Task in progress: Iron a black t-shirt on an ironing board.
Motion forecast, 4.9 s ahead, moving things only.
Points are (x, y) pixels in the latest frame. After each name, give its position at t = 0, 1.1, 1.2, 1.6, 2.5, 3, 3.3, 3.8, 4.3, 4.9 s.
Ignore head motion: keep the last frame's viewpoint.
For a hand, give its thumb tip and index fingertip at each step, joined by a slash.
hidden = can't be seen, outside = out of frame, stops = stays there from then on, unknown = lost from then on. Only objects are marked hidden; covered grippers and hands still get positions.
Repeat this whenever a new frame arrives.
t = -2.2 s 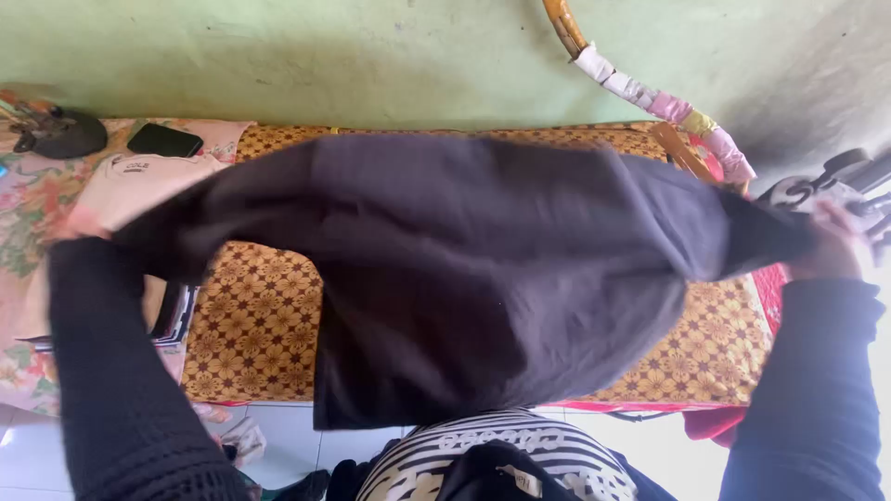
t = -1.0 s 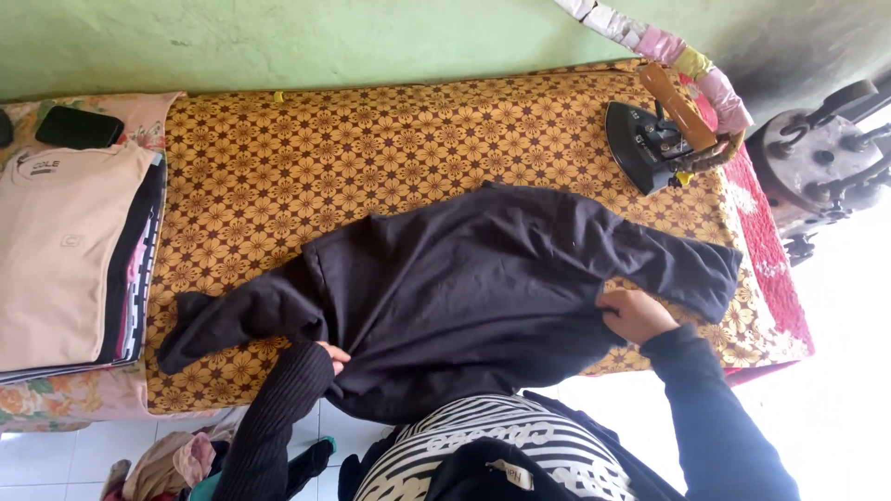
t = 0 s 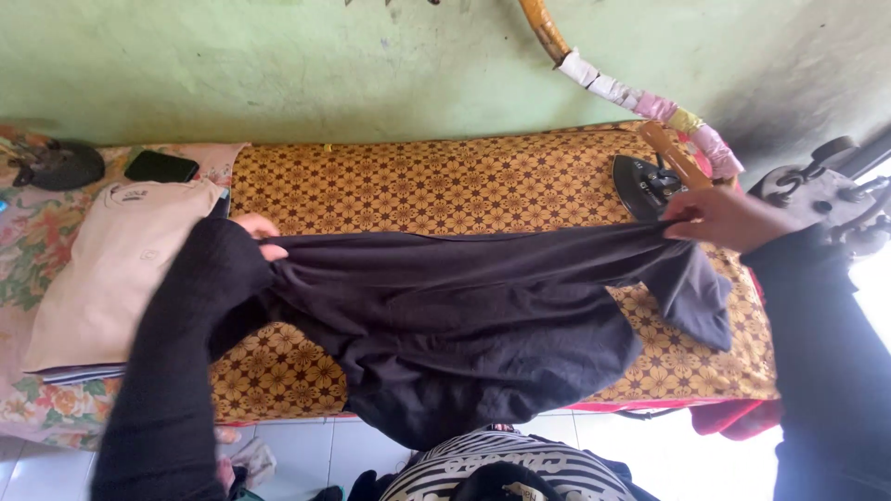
black t-shirt: (473, 327) (381, 81) (371, 134) (394, 283) (372, 250) (378, 258) (374, 250) (360, 242) (403, 191) (375, 277)
right hand: (665, 234)/(666, 224) outside (827, 22)/(810, 29) (665, 98)/(656, 103) (514, 364)/(511, 347) (577, 291)/(578, 284) (562, 238)/(568, 226) (518, 208)/(530, 212) (632, 183)/(636, 193) (637, 346)/(641, 347)

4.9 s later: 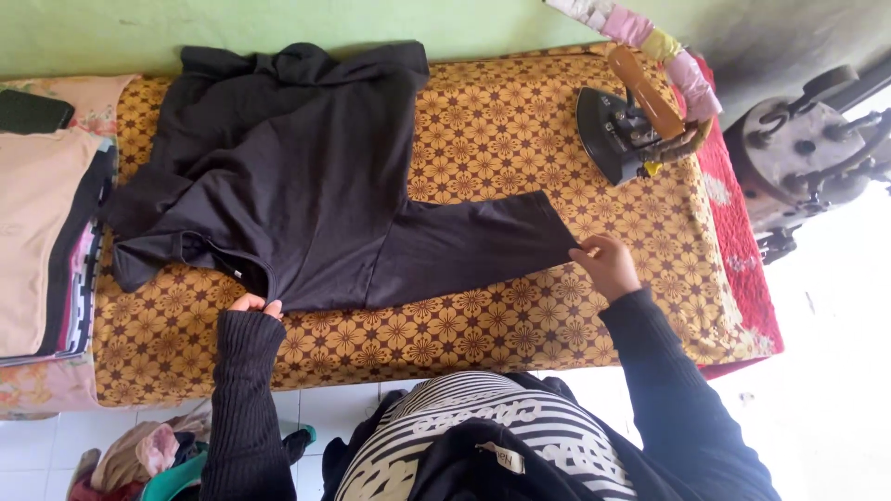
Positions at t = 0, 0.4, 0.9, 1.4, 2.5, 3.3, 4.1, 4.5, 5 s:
black t-shirt: (292, 181) (286, 176) (299, 70) (278, 156) (280, 158) (270, 153) (276, 145) (270, 130) (278, 128)
left hand: (278, 302)/(273, 310) (254, 292)/(258, 300) (130, 78)/(113, 80) (264, 292)/(256, 287) (427, 262)/(424, 214) (423, 278)/(426, 206) (402, 186)/(398, 183) (393, 174)/(392, 176) (413, 193)/(411, 162)
right hand: (574, 252)/(579, 252) (568, 264)/(561, 267) (615, 66)/(608, 77) (564, 268)/(570, 272) (528, 232)/(536, 177) (538, 257)/(521, 196) (523, 190)/(530, 177) (548, 213)/(545, 201) (531, 201)/(534, 172)

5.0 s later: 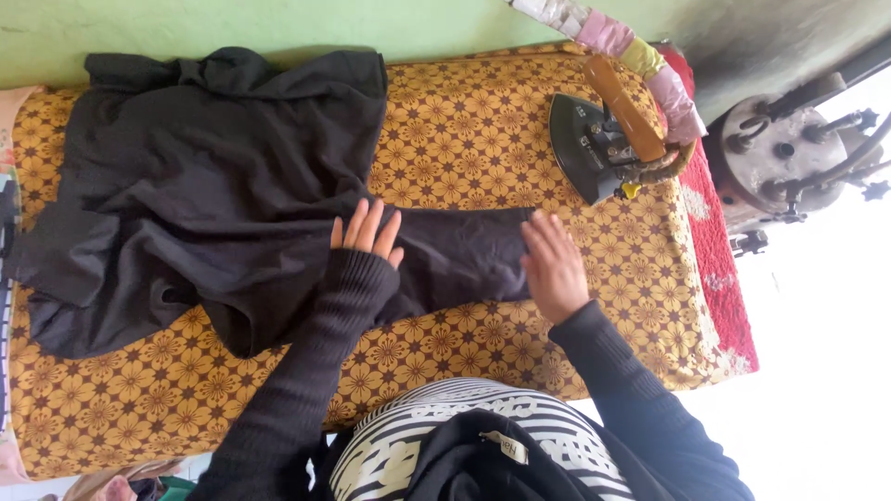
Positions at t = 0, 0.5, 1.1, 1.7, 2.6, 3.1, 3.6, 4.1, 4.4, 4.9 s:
black t-shirt: (237, 195) (245, 215) (238, 225) (235, 227) (234, 217) (230, 224) (226, 222) (222, 223) (231, 220) (228, 227)
steam iron with wooden handle and hose: (600, 141) (600, 141) (600, 141) (600, 141) (484, 257) (458, 292) (405, 279) (385, 290) (358, 327) (404, 251)
left hand: (398, 251)/(395, 218) (314, 349)/(295, 351) (319, 345)/(278, 342) (319, 365)/(278, 345) (312, 347)/(291, 326) (287, 347)/(274, 330) (267, 346)/(246, 333) (227, 345)/(221, 354) stops
right hand: (527, 254)/(531, 225) (549, 312)/(548, 299) (555, 323)/(548, 313) (519, 255)/(536, 212) (493, 225)/(500, 217) (459, 282)/(452, 263) (399, 258)/(399, 247) (377, 274)/(369, 265) (355, 321)/(347, 311) (399, 221)/(398, 208)

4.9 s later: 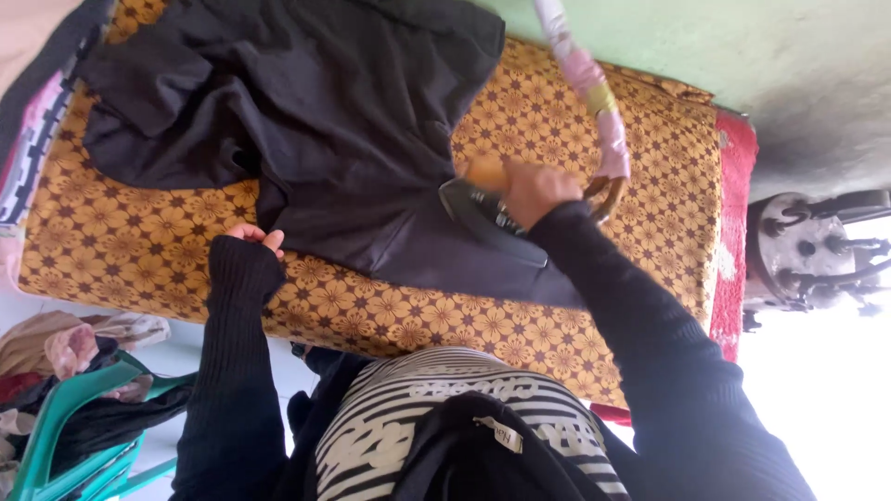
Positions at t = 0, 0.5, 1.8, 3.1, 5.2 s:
black t-shirt: (320, 118) (321, 111) (321, 111) (349, 105) (403, 240)
steam iron with wooden handle and hose: (498, 214) (544, 297) (409, 252) (646, 202) (705, 226)
left hand: (282, 238)/(273, 242) (279, 234)/(270, 234) (279, 239)/(275, 245) (347, 290)/(359, 285) (12, 396)/outside
right hand: (510, 185)/(510, 172) (559, 285)/(550, 273) (415, 238)/(404, 228) (681, 180)/(683, 172) (791, 225)/(795, 220)

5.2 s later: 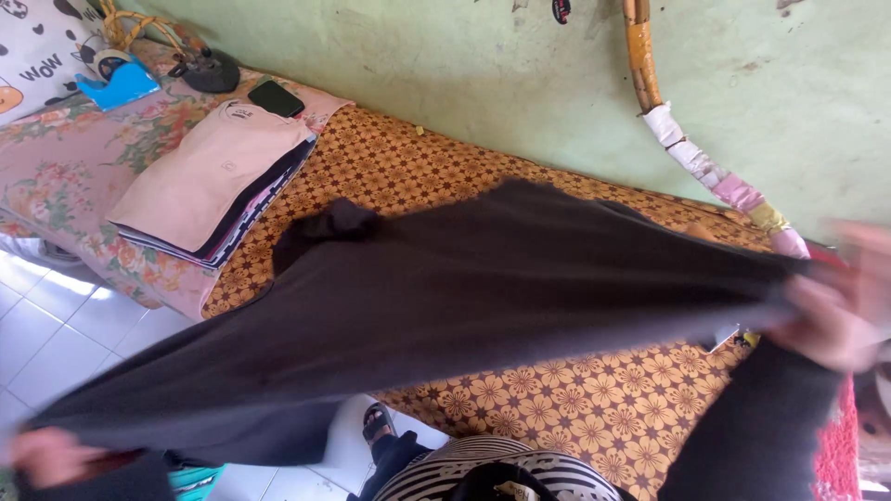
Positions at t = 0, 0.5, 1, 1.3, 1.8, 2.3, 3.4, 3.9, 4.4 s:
black t-shirt: (445, 299) (528, 279) (526, 154) (495, 320) (501, 425) (485, 387) (468, 371) (322, 342) (228, 283)
left hand: (180, 367)/(173, 368) (238, 44)/(228, 37) (111, 83)/(122, 100) (235, 332)/(237, 342) (245, 486)/(242, 491) (306, 385)/(289, 369) (322, 330)/(313, 333) (56, 306)/(49, 306) unknown
right hand: (743, 276)/(751, 275) (840, 170)/(846, 156) outside (738, 490)/(735, 464) outside outside/(628, 491) (420, 251)/(412, 247) (459, 209)/(468, 192) (673, 367)/(677, 350)

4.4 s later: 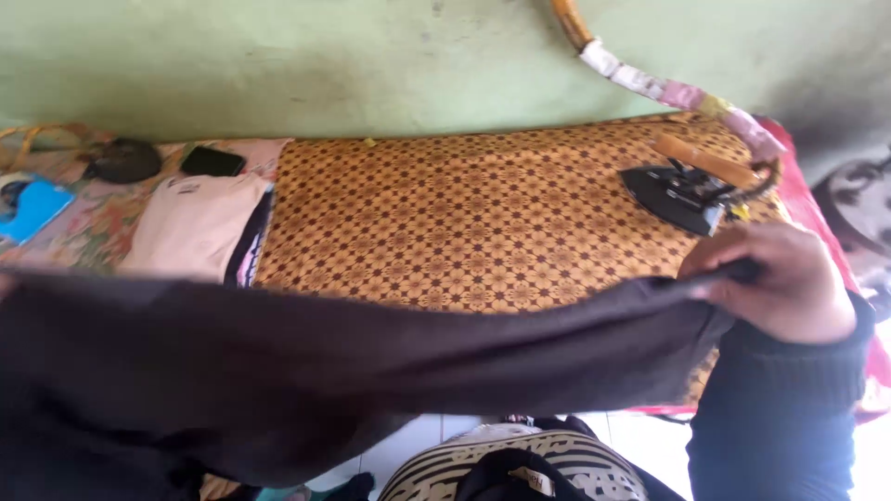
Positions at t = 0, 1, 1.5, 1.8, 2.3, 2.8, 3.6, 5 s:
black t-shirt: (237, 390) (407, 332) (405, 325) (402, 322) (402, 333) (405, 315) (411, 332) (403, 328)
steam iron with wooden handle and hose: (684, 191) (684, 191) (684, 191) (684, 191) (684, 191) (684, 191) (684, 191) (522, 244)
right hand: (689, 291)/(688, 275) (596, 255)/(606, 260) (585, 238)/(608, 211) (580, 262)/(604, 211) (579, 280)/(604, 239) (587, 288)/(590, 245) (540, 262)/(559, 230) (527, 235)/(523, 224)

